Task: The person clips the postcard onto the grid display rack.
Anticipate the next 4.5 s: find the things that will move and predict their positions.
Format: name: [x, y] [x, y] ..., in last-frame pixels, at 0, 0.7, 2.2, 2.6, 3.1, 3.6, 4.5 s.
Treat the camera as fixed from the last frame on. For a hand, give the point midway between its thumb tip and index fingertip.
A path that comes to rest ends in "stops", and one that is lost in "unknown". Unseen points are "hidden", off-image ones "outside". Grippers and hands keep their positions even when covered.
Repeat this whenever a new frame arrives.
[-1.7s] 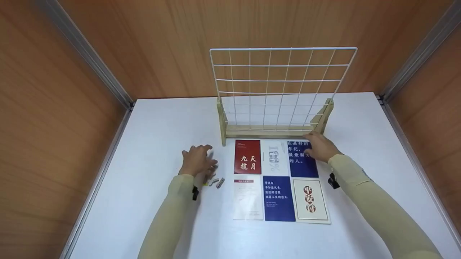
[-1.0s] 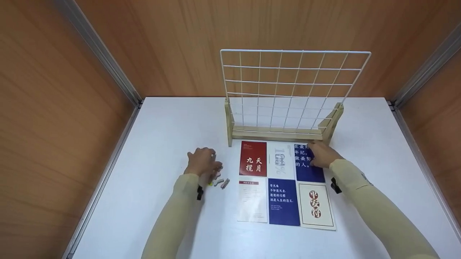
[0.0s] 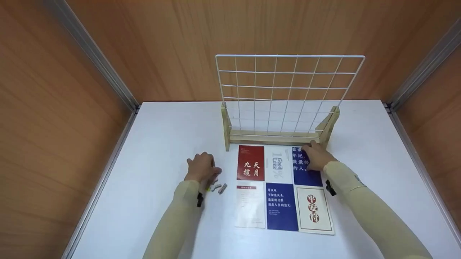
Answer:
dark blue postcard with large white Chinese text: [307, 166] [307, 166] [309, 163] [309, 163] [310, 165] [315, 165] [318, 138]
left hand: [215, 169] [217, 168] [217, 168] [215, 167] [216, 167] [216, 164] [222, 162]
right hand: [300, 159] [303, 156] [315, 146] [315, 147] [316, 151] [320, 153] [328, 128]

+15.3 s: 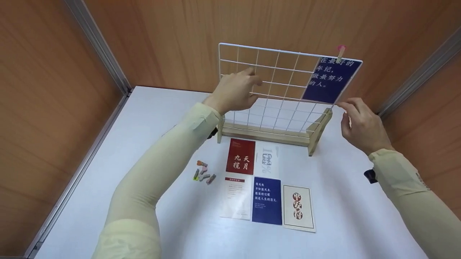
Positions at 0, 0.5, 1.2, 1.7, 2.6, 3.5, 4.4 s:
left hand: [256, 91] [238, 113] [221, 122] [215, 131] [203, 151] [202, 162] [201, 164]
right hand: [338, 110] [327, 131] [305, 160] [293, 182] [295, 192] stops

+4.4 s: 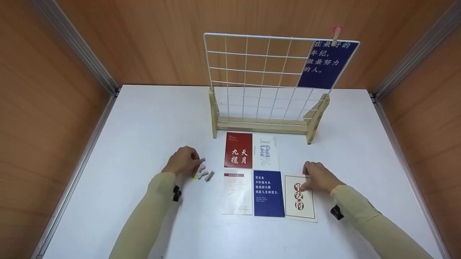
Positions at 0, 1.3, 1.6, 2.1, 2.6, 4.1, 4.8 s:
cream postcard with red seal design: [300, 197] [300, 181] [300, 179] [300, 180] [299, 178] [290, 147] [285, 138]
right hand: [298, 182] [304, 164] [302, 164] [303, 163] [306, 162] [300, 134] [296, 125]

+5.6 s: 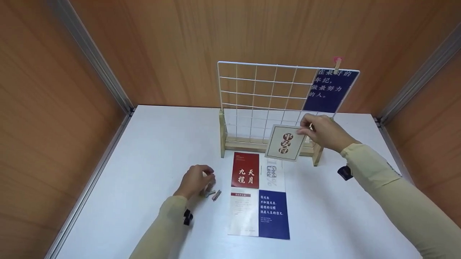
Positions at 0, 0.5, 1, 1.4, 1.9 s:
cream postcard with red seal design: [285, 143] [282, 129] [281, 120] [279, 112] [282, 106]
small wooden clothespin: hidden [216, 175] [220, 168] [220, 162] [222, 160]
left hand: [211, 175] [214, 174] [217, 169] [217, 164] [220, 160]
right hand: [297, 133] [295, 120] [294, 111] [293, 103] [295, 97]

